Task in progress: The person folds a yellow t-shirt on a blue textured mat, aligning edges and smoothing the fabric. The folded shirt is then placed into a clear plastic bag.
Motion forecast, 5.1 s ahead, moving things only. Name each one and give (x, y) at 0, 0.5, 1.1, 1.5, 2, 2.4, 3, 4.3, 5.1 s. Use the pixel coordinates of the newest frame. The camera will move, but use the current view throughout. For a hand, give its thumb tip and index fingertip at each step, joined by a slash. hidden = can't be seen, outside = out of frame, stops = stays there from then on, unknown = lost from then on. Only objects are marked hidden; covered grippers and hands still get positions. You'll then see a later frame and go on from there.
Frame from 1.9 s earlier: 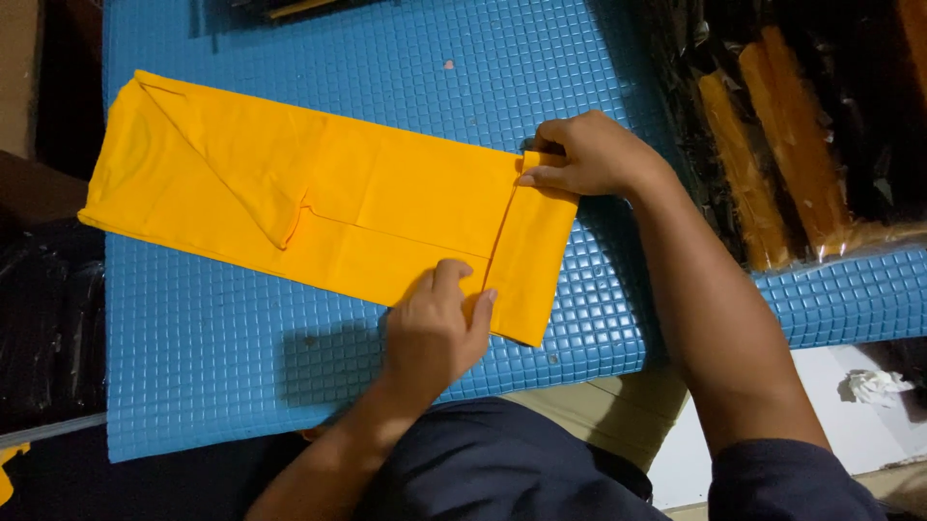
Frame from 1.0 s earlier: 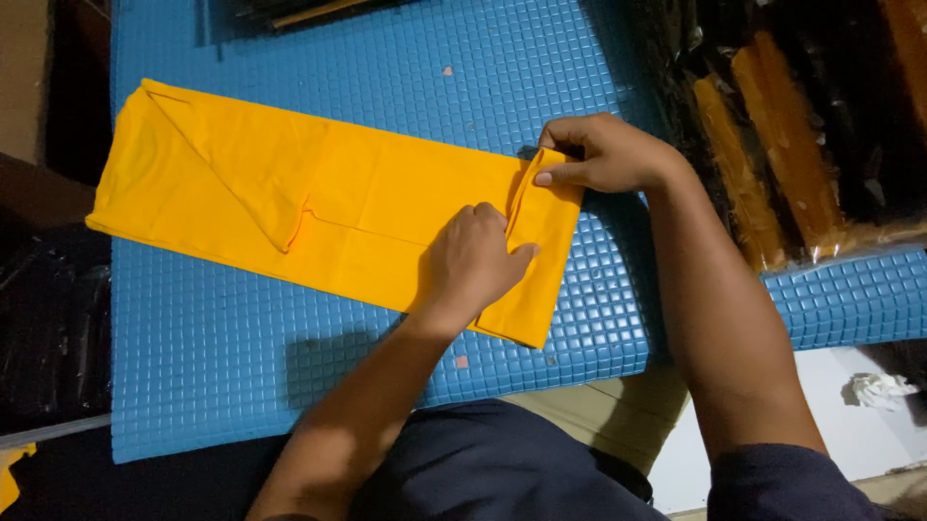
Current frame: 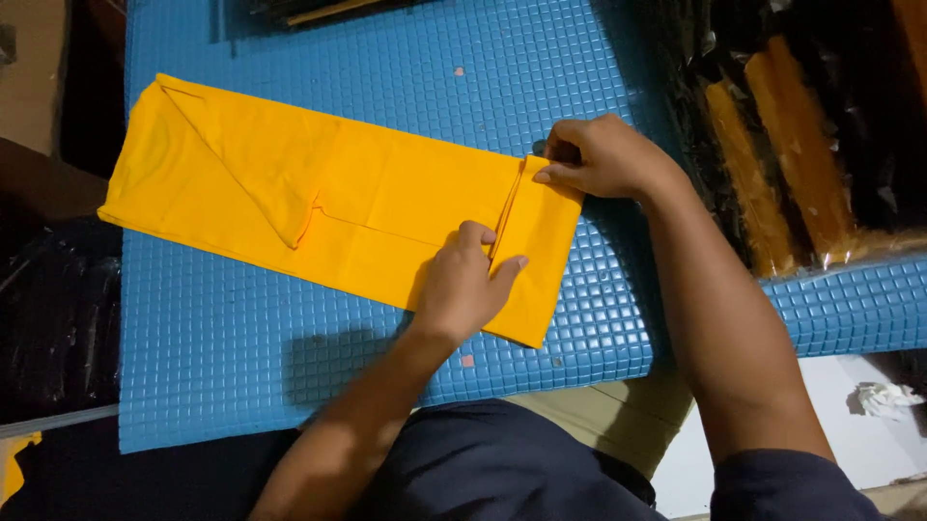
left hand: (517, 258)/(492, 237) (504, 301)/(476, 263) (493, 318)/(475, 279) (495, 308)/(479, 284) (496, 311)/(478, 280) (521, 263)/(487, 240) (609, 313)/(557, 231) (605, 384)/(567, 273) (576, 322)/(556, 277)
right hand: (543, 171)/(549, 159) (539, 168)/(548, 157) (529, 166)/(539, 158) (528, 177)/(547, 152) (527, 187)/(535, 163) (527, 185)/(538, 168) (528, 170)/(540, 149) (547, 151)/(559, 111) (523, 184)/(521, 170)

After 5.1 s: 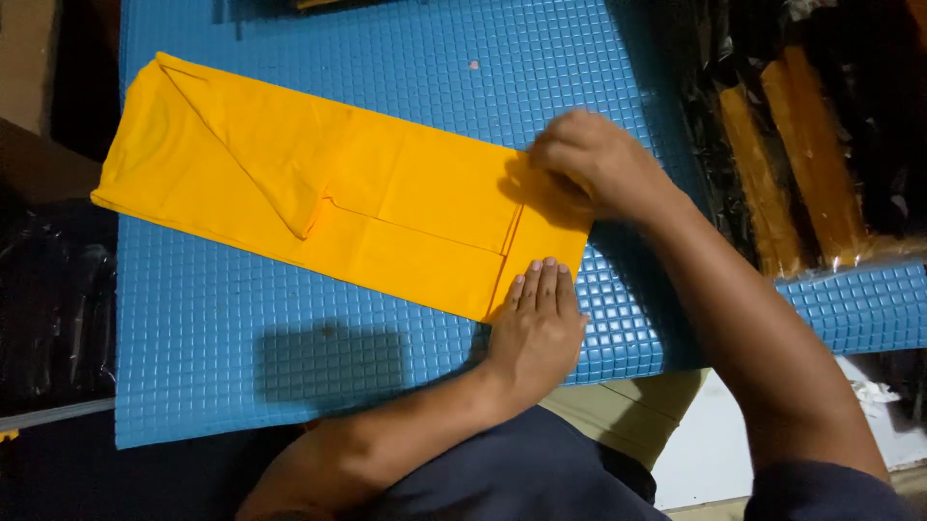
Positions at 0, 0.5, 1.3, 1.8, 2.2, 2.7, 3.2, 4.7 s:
yellow t-shirt: (345, 197) (351, 199) (354, 201) (371, 193) (420, 223) (386, 205) (331, 177) (384, 245)
left hand: (587, 319)/(568, 274) (579, 303)/(575, 269) (544, 322)/(560, 287) (545, 325)/(552, 292) (561, 347)/(555, 364) (395, 279)/(417, 304) (177, 169)/(205, 165) (242, 197)/(248, 207)
right hand: (540, 181)/(539, 167) (577, 241)/(546, 218) (569, 197)/(552, 191) (585, 195)/(578, 186) (662, 171)/(652, 168) (524, 55)/(524, 53) (266, 76)/(265, 37) (391, 139)/(374, 108)

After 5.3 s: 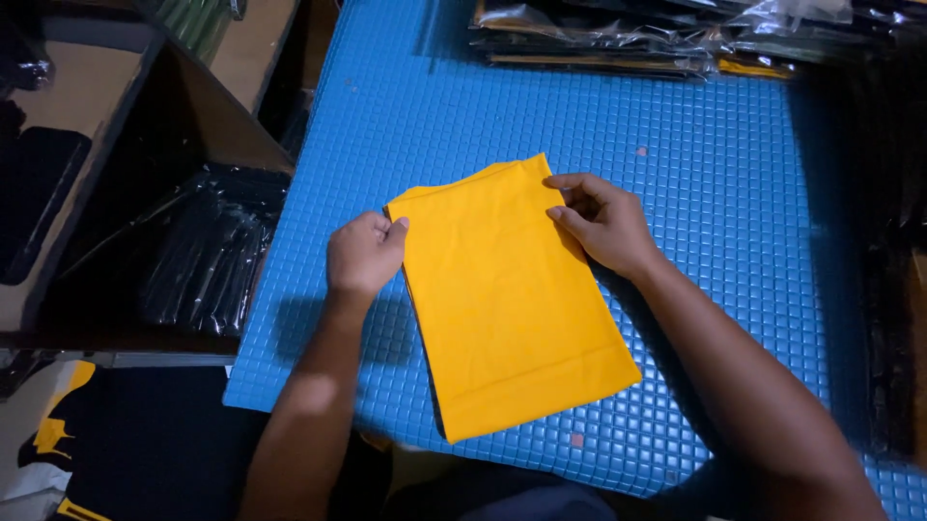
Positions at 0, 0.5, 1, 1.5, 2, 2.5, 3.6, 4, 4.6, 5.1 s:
yellow t-shirt: (507, 297) (507, 297) (506, 295) (505, 296) (503, 295) (506, 300) (485, 252) (486, 262) stops
left hand: (401, 223)/(394, 230) (386, 218)/(391, 240) (381, 215)/(383, 238) (399, 251)/(379, 241) (393, 256)/(382, 246) (476, 258)/(450, 209) (484, 311)/(464, 265) (451, 349)/(418, 297) (477, 360)/(443, 305) (382, 167)/(378, 163)
right hand: (557, 212)/(553, 181) (550, 198)/(544, 181) (548, 200)/(543, 180) (545, 210)/(544, 185) (548, 209)/(544, 181) (520, 215)/(513, 176) (485, 300)/(476, 246) (513, 306)/(519, 238) (517, 411)/(543, 317) (554, 190)/(570, 159)

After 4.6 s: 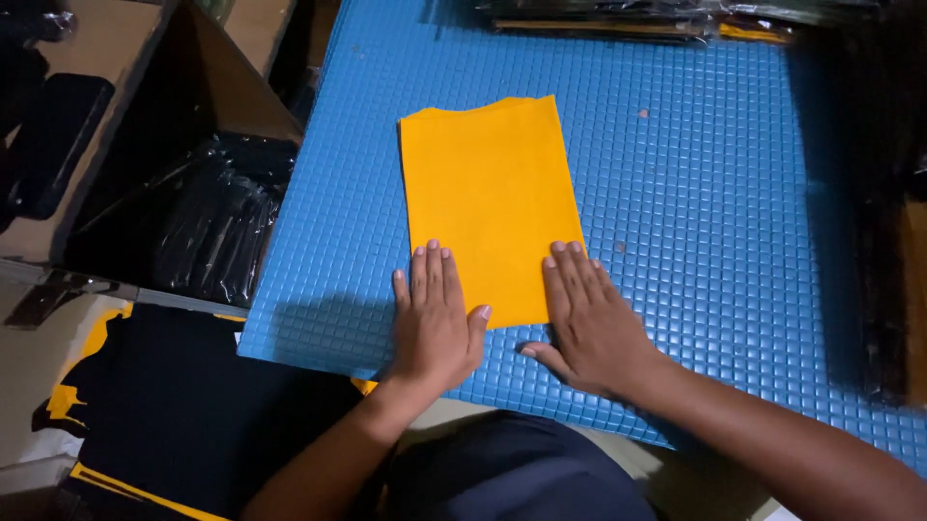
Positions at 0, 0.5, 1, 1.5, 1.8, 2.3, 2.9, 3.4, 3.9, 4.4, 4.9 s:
left hand: (481, 304)/(448, 254) (388, 123)/(384, 122) (411, 132)/(397, 133) (406, 135)/(396, 138) (396, 142)/(393, 147) (403, 153)/(394, 164) (410, 146)/(388, 147) (404, 133)/(396, 136) (405, 133)/(398, 139) (403, 133)/(400, 142) (392, 123)/(383, 121)
right hand: (520, 352)/(545, 264) (555, 143)/(571, 114) (539, 119)/(550, 120) (542, 114)/(548, 117) (542, 109)/(547, 117) (538, 110)/(544, 114) (546, 116)/(556, 116) (548, 120)/(558, 128) (557, 118)/(563, 127) (562, 119)/(565, 123) (585, 111)/(593, 99)

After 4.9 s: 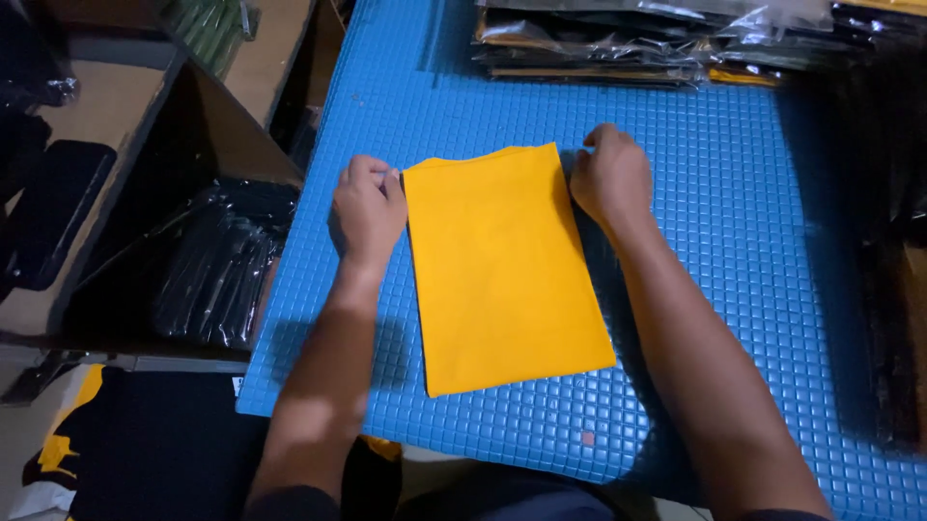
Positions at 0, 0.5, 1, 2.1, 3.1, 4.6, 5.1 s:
left hand: (392, 174)/(383, 172) (470, 221)/(441, 176) (488, 296)/(477, 244) (496, 410)/(449, 341) (460, 228)/(452, 182) outside unknown
right hand: (583, 157)/(590, 145) (500, 210)/(509, 160) (485, 289)/(478, 235) (559, 389)/(575, 302) (461, 448)/(422, 398) (484, 253)/(487, 196) (459, 252)/(443, 195)

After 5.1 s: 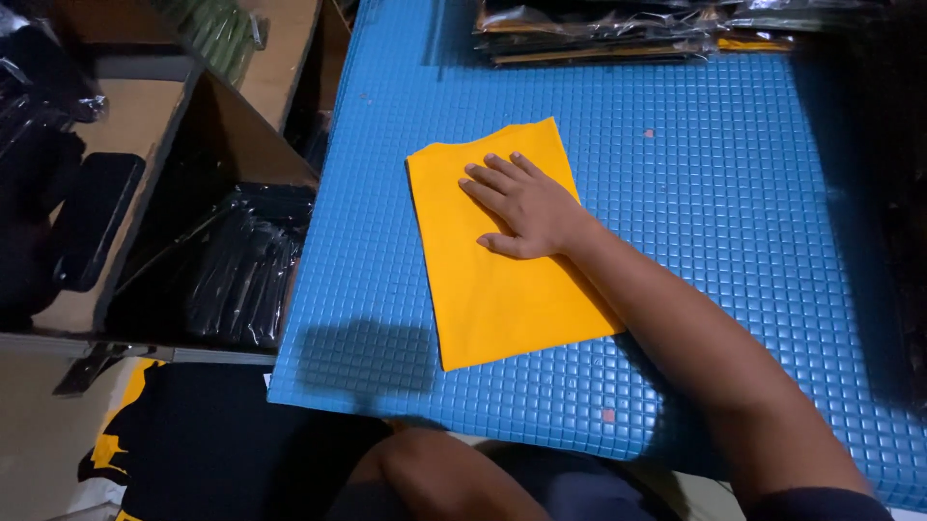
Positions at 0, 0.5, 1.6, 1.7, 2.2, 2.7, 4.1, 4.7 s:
yellow t-shirt: (510, 245) (516, 243) (515, 243) (514, 246) (512, 243) (512, 246) (557, 222) (556, 224)
right hand: (479, 239)/(461, 185) (492, 229)/(497, 165) (527, 176)/(546, 125) (517, 197)/(522, 143) (529, 237)/(543, 175) (460, 367)/(449, 315) (629, 325)/(624, 304) (628, 328)/(626, 310)

